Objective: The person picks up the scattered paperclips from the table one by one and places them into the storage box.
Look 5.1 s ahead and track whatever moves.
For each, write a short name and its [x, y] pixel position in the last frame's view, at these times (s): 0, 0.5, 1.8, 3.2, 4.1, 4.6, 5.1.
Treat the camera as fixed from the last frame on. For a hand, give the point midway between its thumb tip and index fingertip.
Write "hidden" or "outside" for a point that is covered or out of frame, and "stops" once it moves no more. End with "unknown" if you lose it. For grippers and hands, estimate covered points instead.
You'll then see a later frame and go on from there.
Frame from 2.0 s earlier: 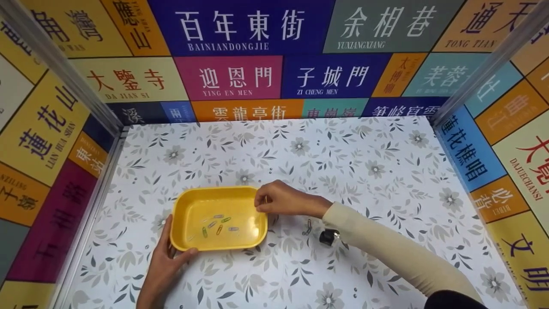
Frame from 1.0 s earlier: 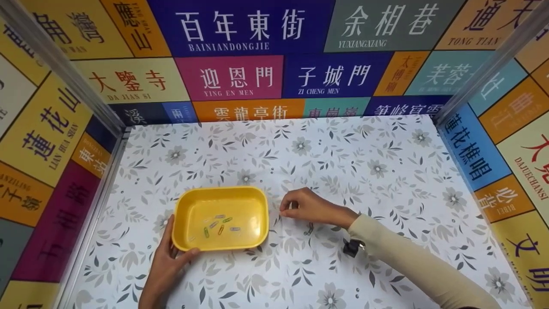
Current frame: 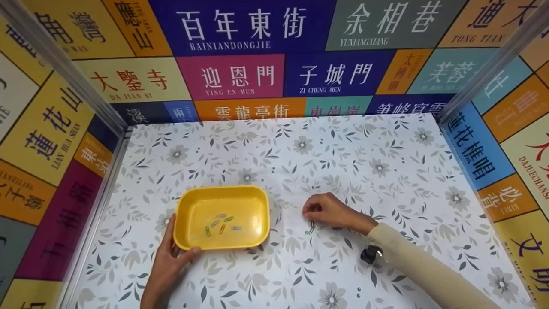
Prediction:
green paperclip: [310, 231] [310, 231] [310, 231] [309, 229] [308, 225] [305, 224] [301, 222]
right hand: [310, 212] [315, 214] [318, 224] [320, 224] [318, 221] [315, 220] [310, 218]

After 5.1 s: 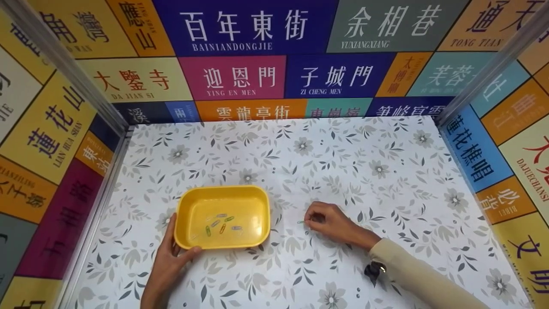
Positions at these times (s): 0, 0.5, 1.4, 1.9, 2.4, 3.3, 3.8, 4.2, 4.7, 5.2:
green paperclip: [301, 222] [295, 220] [279, 219] [275, 217] [271, 215] [261, 215] [257, 215] [255, 211] [250, 210] [245, 212]
right hand: [310, 218] [305, 217] [290, 215] [284, 213] [281, 211] [272, 211] [268, 209] [267, 205] [261, 204] [256, 206]

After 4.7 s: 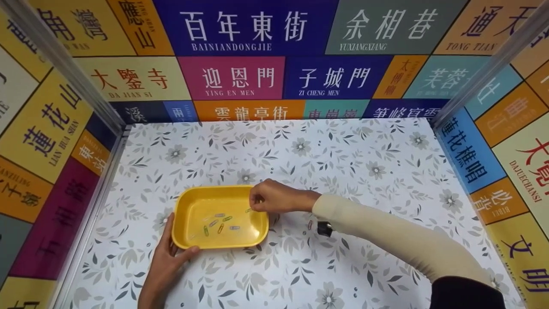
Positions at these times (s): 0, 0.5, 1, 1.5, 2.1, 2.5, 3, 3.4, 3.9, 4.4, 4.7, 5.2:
green paperclip: [249, 209] [243, 212] [235, 211] [229, 211] [222, 212] [214, 214] [212, 214] stops
right hand: [259, 204] [254, 206] [246, 204] [239, 204] [231, 205] [225, 208] [224, 209] [218, 209] [222, 210] [232, 209] [243, 207] [260, 206]

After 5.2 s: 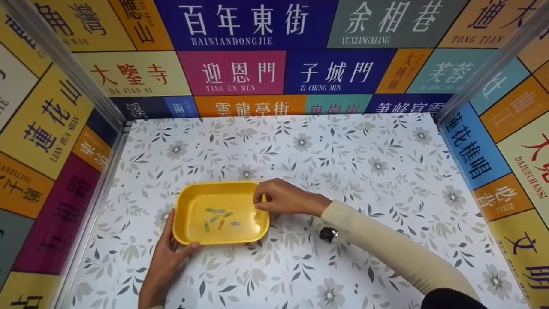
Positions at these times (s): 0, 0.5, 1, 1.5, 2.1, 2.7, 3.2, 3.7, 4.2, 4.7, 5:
red paperclip: [311, 221] [311, 221] [311, 221] [311, 221] [311, 221] [311, 221] [311, 221] [310, 221] [308, 218] [304, 211] [296, 213]
right hand: [261, 202] [279, 201] [295, 202] [305, 206] [312, 212] [317, 216] [317, 215] [318, 217] [316, 214] [312, 208] [305, 208]

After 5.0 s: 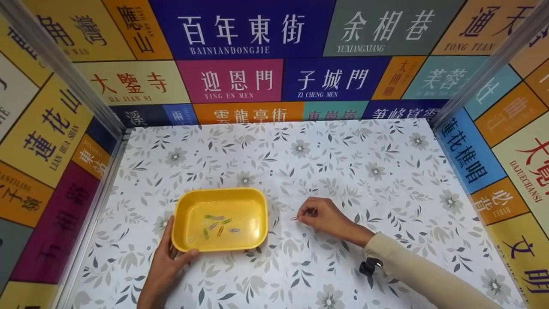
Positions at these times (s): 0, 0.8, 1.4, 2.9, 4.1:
red paperclip: [294, 219] [270, 217] [257, 222] [243, 231] [233, 238]
right hand: [303, 214] [279, 214] [267, 217] [251, 223] [241, 232]

